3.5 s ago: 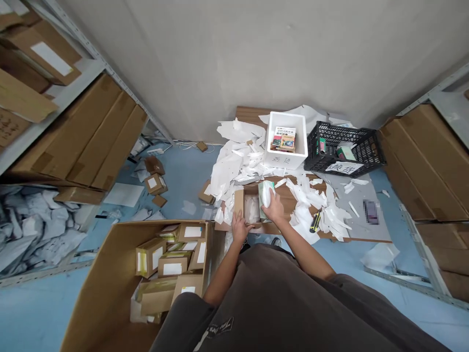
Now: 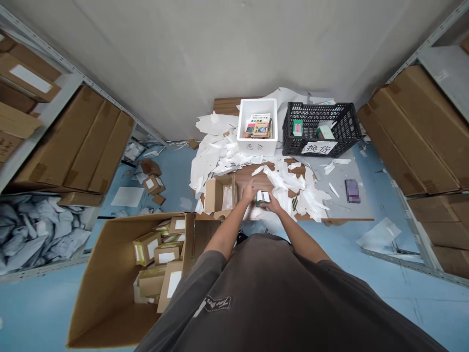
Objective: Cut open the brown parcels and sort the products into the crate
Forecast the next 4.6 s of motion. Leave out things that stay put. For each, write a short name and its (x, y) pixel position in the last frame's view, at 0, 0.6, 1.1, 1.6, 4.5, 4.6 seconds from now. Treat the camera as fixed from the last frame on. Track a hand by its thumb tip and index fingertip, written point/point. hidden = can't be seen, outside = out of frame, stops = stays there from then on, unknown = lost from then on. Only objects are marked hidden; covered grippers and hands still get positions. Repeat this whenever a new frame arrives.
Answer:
pink bottle: hidden hidden (262, 198) (262, 199) (279, 174) (278, 174)
left hand: (257, 187)/(257, 179) (257, 195)/(262, 191) (259, 209)/(262, 192) (263, 209)/(263, 193) (283, 196)/(270, 172) (283, 195)/(270, 172)
right hand: (260, 205)/(262, 193) (262, 201)/(266, 190) (268, 199)/(270, 190) (265, 204)/(264, 195) (277, 189)/(286, 162) (277, 189)/(285, 162)

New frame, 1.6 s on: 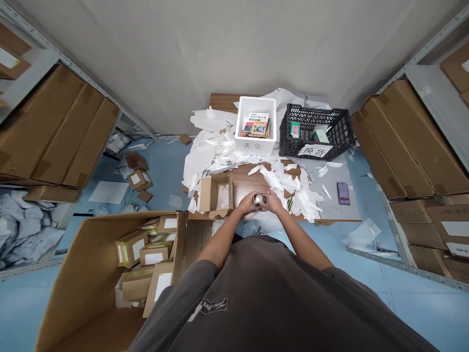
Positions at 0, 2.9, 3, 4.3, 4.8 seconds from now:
pink bottle: (259, 199) (280, 175) (280, 175) (269, 164) (273, 161)
left hand: (260, 209)/(260, 193) (283, 197)/(271, 173) (283, 197)/(271, 173) (267, 187)/(262, 160) (276, 185)/(265, 158)
right hand: (262, 204)/(261, 196) (279, 190)/(287, 163) (278, 190)/(287, 163) (261, 178)/(278, 154) (267, 176)/(281, 151)

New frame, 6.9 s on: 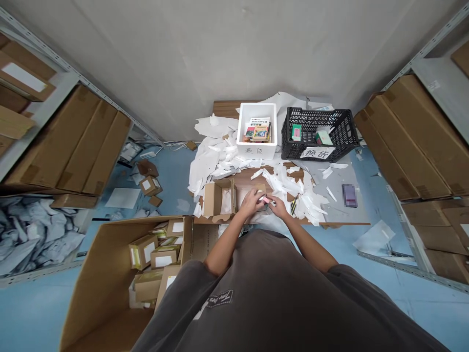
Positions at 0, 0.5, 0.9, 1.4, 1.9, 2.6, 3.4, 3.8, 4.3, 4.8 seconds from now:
green and white product box: (262, 203) (262, 204) (261, 203) (262, 204) (263, 204) (261, 198) (256, 181) (268, 154) (310, 131) (316, 134)
left hand: (263, 202)/(266, 194) (265, 204)/(266, 197) (255, 201)/(255, 194) (260, 209)/(260, 200) (263, 209)/(263, 204) (263, 204)/(255, 192) (258, 193)/(249, 178) (272, 168)/(262, 152) (317, 139)/(310, 127) (305, 134)/(299, 124)
right hand: (269, 204)/(265, 199) (267, 203)/(267, 202) (266, 205)/(268, 202) (270, 208)/(271, 202) (267, 206)/(265, 204) (263, 204)/(263, 191) (257, 192)/(259, 175) (272, 166)/(276, 152) (316, 136)/(320, 128) (314, 134)/(317, 125)

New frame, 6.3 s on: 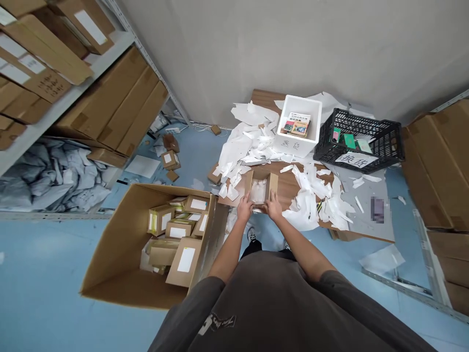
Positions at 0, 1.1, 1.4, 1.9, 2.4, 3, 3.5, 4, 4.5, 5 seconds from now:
open brown cardboard box: (260, 189) (407, 270) (398, 294) (353, 278) stops
brown parcel with yellow tape: (185, 261) (185, 261) (185, 261) (185, 261) (185, 261) (185, 261) (188, 261) (189, 259) (190, 258) (194, 257)
left hand: (253, 206)/(256, 206) (463, 309)/(462, 309) (452, 334)/outside (416, 275)/(430, 267) (315, 230)/(315, 212) (188, 274)/(169, 266) (194, 269)/(174, 263) (192, 269)/(183, 262) (196, 273)/(190, 264) (202, 268)/(187, 254)
right hand: (262, 207)/(264, 207) (466, 322)/(464, 322) (467, 351)/outside (453, 305)/(465, 300) (348, 234)/(355, 218) (204, 247)/(192, 233) (186, 251)/(167, 247) (197, 254)/(175, 249) (205, 255)/(183, 253) (208, 257)/(185, 255)

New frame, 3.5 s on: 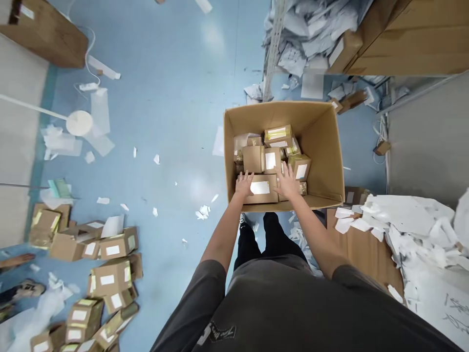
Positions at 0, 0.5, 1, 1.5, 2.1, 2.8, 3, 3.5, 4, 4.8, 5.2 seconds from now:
brown parcel with yellow tape: (260, 189) (257, 184) (256, 184) (257, 187) (259, 188) (317, 237) (361, 277) (367, 298) (367, 296) (390, 302) (383, 296)
left hand: (253, 196)/(253, 173) (252, 193)/(254, 181) (252, 201)/(256, 190) (253, 201)/(256, 177) (251, 206)/(259, 179) (289, 243)/(336, 232) (330, 272)/(387, 282) (349, 289)/(389, 303) (352, 288)/(386, 297) (366, 313)/(393, 299) (360, 303)/(381, 294)
right hand: (272, 188)/(274, 167) (265, 193)/(263, 167) (263, 200)/(257, 174) (262, 203)/(258, 178) (267, 205)/(260, 178) (309, 254)/(340, 234) (342, 290)/(389, 284) (350, 309)/(388, 307) (352, 307)/(386, 302) (382, 320)/(394, 317) (358, 311)/(377, 310)

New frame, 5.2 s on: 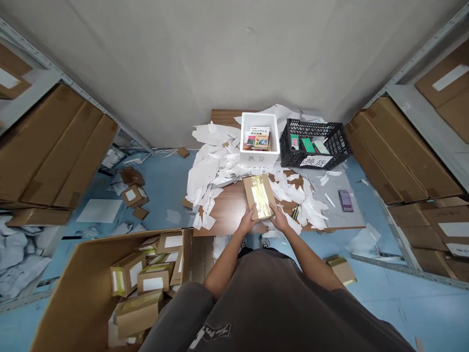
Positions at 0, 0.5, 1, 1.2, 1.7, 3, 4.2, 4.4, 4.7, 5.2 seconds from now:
brown parcel with yellow tape: (260, 198) (279, 213) (277, 194) (267, 190) (280, 208) (264, 200) (262, 194) stops
white paper strip: hidden hidden (277, 228) (273, 227) (280, 242) hidden (270, 232) (258, 249) hidden hidden
left hand: (262, 222)/(256, 203) (275, 240)/(274, 220) (270, 219)/(270, 201) (266, 213)/(261, 195) (277, 235)/(275, 217) (258, 205)/(252, 193) (262, 215)/(268, 212) (252, 233)/(261, 231) (236, 239)/(230, 220) (256, 211)/(256, 197)
right hand: (272, 218)/(269, 203) (288, 239)/(287, 223) (285, 218)/(283, 204) (277, 211)/(274, 198) (289, 233)/(287, 219) (273, 204)/(273, 195) (271, 212)/(272, 194) stops

